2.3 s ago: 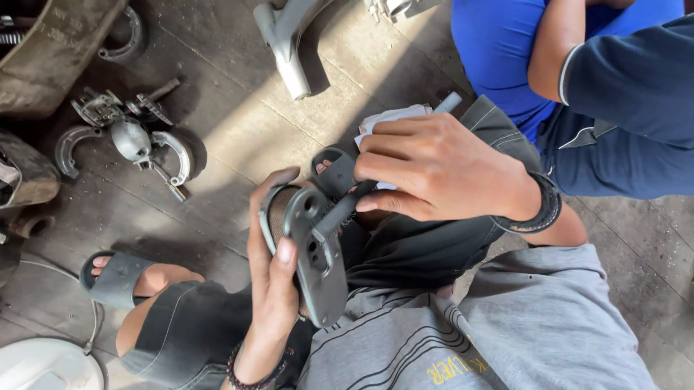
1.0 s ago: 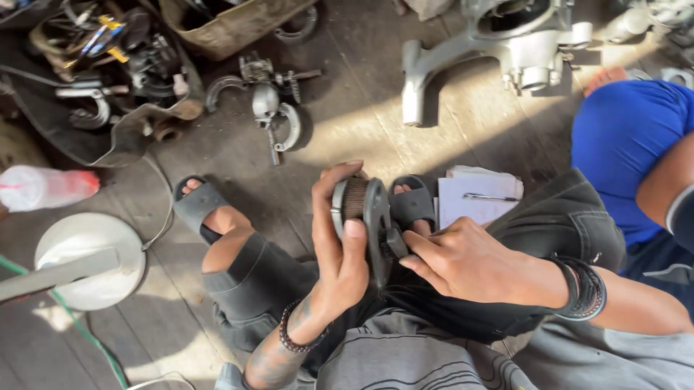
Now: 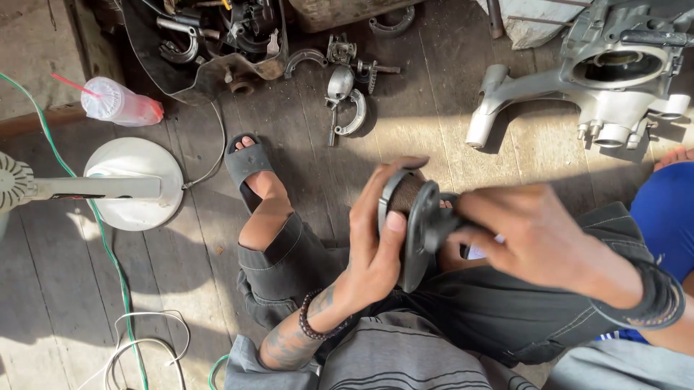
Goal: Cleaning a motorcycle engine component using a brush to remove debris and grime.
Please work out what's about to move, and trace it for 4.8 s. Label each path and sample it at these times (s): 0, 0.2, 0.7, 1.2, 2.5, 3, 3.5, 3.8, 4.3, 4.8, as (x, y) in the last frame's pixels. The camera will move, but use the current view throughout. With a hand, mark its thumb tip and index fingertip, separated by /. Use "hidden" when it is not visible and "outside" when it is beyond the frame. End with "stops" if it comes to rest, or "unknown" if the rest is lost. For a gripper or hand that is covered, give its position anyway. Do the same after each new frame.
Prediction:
gray oval metal air filter: (413, 227) (416, 238) (389, 224) (366, 215) (347, 217) (350, 218) (297, 245) (253, 256) (218, 270) (305, 239)
dark gray cleaning brush: (455, 221) (472, 210) (416, 253) (405, 257) hidden (434, 261) (398, 226) (364, 229) (362, 252) (384, 217)
left hand: (407, 216)/(424, 162) (407, 226)/(428, 173) (378, 206)/(403, 175) (340, 193)/(368, 160) (297, 174)/(338, 132) (309, 184)/(337, 147) (243, 230)/(278, 177) (209, 257)/(236, 198) (168, 291)/(216, 194) (270, 236)/(296, 173)
right hand: (461, 227)/(466, 211) (458, 215)/(468, 211) (426, 246)/(434, 235) (420, 257)/(431, 248) (414, 271)/(419, 255) (438, 263)/(440, 242) (402, 233)/(391, 214) (367, 233)/(357, 226) (364, 255)/(359, 247) (374, 233)/(374, 220)

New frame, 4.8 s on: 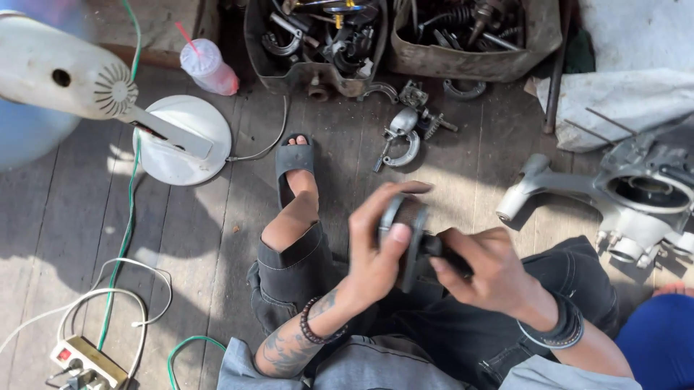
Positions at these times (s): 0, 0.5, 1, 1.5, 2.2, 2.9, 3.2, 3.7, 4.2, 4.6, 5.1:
gray oval metal air filter: (408, 239) (398, 244) (401, 245) (397, 238) (396, 238) (397, 234) (398, 233) (400, 235) (400, 230) (403, 233) (396, 231)
dark gray cleaning brush: (447, 252) (433, 299) (476, 267) (429, 293) (501, 230) (477, 291) (454, 265) (454, 264) (459, 257) (508, 291) (474, 277)
left hand: (391, 224)/(412, 184) (378, 248)/(412, 196) (346, 223)/(408, 180) (358, 237)/(402, 182) (358, 203)/(403, 155) (359, 197)/(397, 155) (357, 192)/(397, 157) (361, 192)/(402, 157) (359, 191)/(399, 155) (359, 195)/(402, 157) (347, 201)/(382, 154)
right hand: (433, 263)/(436, 252) (430, 291)/(443, 293) (456, 269)/(468, 263) (434, 280)/(449, 283) (504, 244)/(498, 215) (489, 275)/(477, 288) (476, 250)/(460, 267) (475, 249)/(465, 269) (489, 246)/(477, 270) (503, 270)/(480, 278) (508, 285)/(478, 277)

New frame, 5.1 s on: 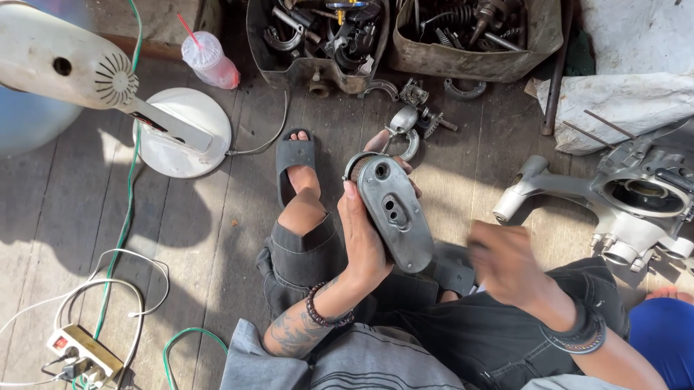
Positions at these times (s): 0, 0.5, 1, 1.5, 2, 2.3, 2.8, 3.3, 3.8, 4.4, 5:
gray oval metal air filter: (391, 212) (391, 215) (384, 216) (380, 213) (383, 212) (376, 210) (378, 213) (376, 214) (385, 223) stops
dark gray cleaning brush: (468, 258) (538, 280) (458, 256) (475, 269) (497, 251) (482, 247) (429, 246) (505, 246) (431, 256) (568, 281) (490, 243)
left hand: (343, 182)/(378, 137) (342, 189)/(375, 141) (328, 196)/(362, 145) (326, 200)/(358, 147) (329, 198)/(358, 147) (323, 200)/(347, 145) (334, 205)/(350, 150) (332, 209)/(348, 154) (334, 209)/(363, 154) (335, 222)/(366, 165) (337, 225)/(360, 168)
right hand: (502, 262)/(473, 259) (533, 287)/(510, 266) (470, 256)/(466, 258) (474, 265)/(463, 262) (488, 247)/(464, 233) (480, 253)/(476, 240) (431, 266)/(439, 260) (466, 246)/(467, 239) (442, 270)/(440, 247) (529, 290)/(517, 270) (481, 263)/(486, 243)

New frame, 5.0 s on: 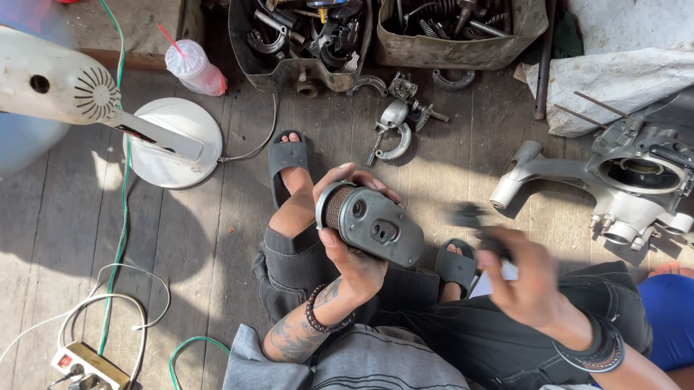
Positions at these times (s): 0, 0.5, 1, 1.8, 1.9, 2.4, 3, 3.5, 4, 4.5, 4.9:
gray oval metal air filter: (376, 225) (375, 229) (381, 229) (378, 231) (377, 233) (380, 234) (382, 234) (383, 234) (388, 233) (388, 232) (395, 230)
dark gray cleaning brush: (486, 238) (486, 263) (487, 290) (433, 260) (434, 262) (442, 258) (479, 281) (485, 285) (460, 279) (446, 255) (454, 258)
left hand: (327, 231)/(349, 170) (329, 225)/(353, 168) (337, 228)/(352, 172) (330, 229)/(346, 180) (326, 232)/(345, 183) (330, 228)/(352, 181) (332, 228)/(353, 180) (332, 229)/(353, 181) (343, 226)/(362, 176) (349, 225)/(367, 176) (355, 224)/(372, 175)
right hand: (478, 259)/(482, 238) (560, 348)/(570, 341) (482, 288)/(471, 267) (439, 276)/(451, 274) (441, 277)/(444, 263) (447, 272)/(454, 273) (454, 274)/(455, 272) (462, 276)/(460, 271) (466, 277)/(453, 268) (454, 269)/(456, 272) (462, 272)/(458, 268)

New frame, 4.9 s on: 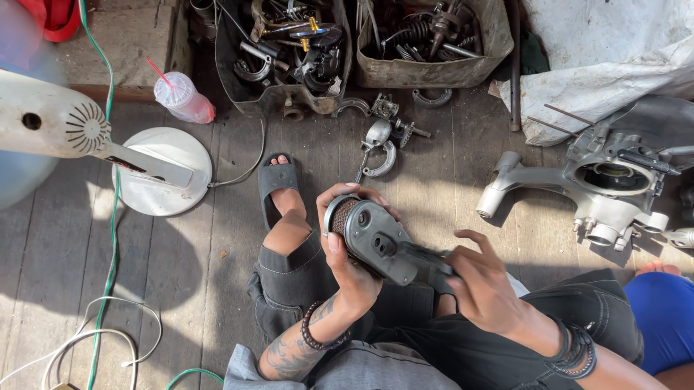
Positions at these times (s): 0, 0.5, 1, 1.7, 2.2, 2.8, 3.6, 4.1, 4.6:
gray oval metal air filter: (375, 239) (377, 239) (410, 251) (386, 238) (429, 261) (396, 246) (405, 253) (413, 264) (426, 272)
dark gray cleaning brush: (438, 264) (443, 269) (449, 275) (433, 270) (468, 251) (430, 260) (460, 249) (536, 267) (583, 265)
left hand: (337, 236)/(351, 189) (342, 234)/(357, 187) (393, 240)/(407, 197) (367, 224)/(378, 186) (414, 230)/(433, 204) (371, 219)/(396, 190) (392, 221)/(418, 198) (405, 225)/(434, 210) (427, 227)/(442, 228)
right hand: (447, 277)/(444, 274) (445, 279)/(449, 266) (458, 275)/(450, 287) (450, 273)/(439, 288) (477, 263)/(463, 279) (449, 277)/(450, 272) (466, 263)/(464, 253) (502, 241)/(496, 226) (544, 223)/(533, 207)

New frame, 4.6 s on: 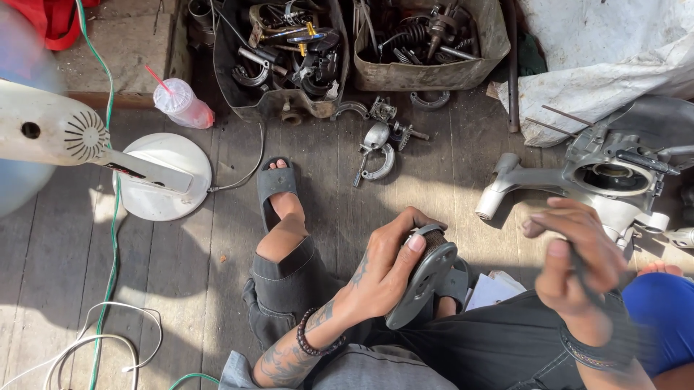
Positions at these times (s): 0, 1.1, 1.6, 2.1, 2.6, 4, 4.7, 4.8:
gray oval metal air filter: (423, 280) (423, 299) (406, 279) (402, 274) (383, 256) (377, 250) (390, 261) (393, 263)
dark gray cleaning brush: (581, 271) (572, 241) (585, 269) (554, 296) (473, 286) (603, 300) (514, 295) (439, 281)
left hand: (423, 235)/(439, 235) (431, 246)/(437, 268) (397, 218)/(429, 234) (377, 215)/(413, 221) (348, 236)/(373, 205) (336, 210)/(375, 192) (359, 217)/(400, 206) (365, 216)/(405, 208)
right hand: (542, 229)/(531, 212) (564, 222)/(550, 199) (535, 225)/(526, 202) (516, 223)/(504, 208) (446, 284)/(433, 266) (582, 303)/(558, 285) (478, 298)/(476, 285) (467, 296)/(465, 279)

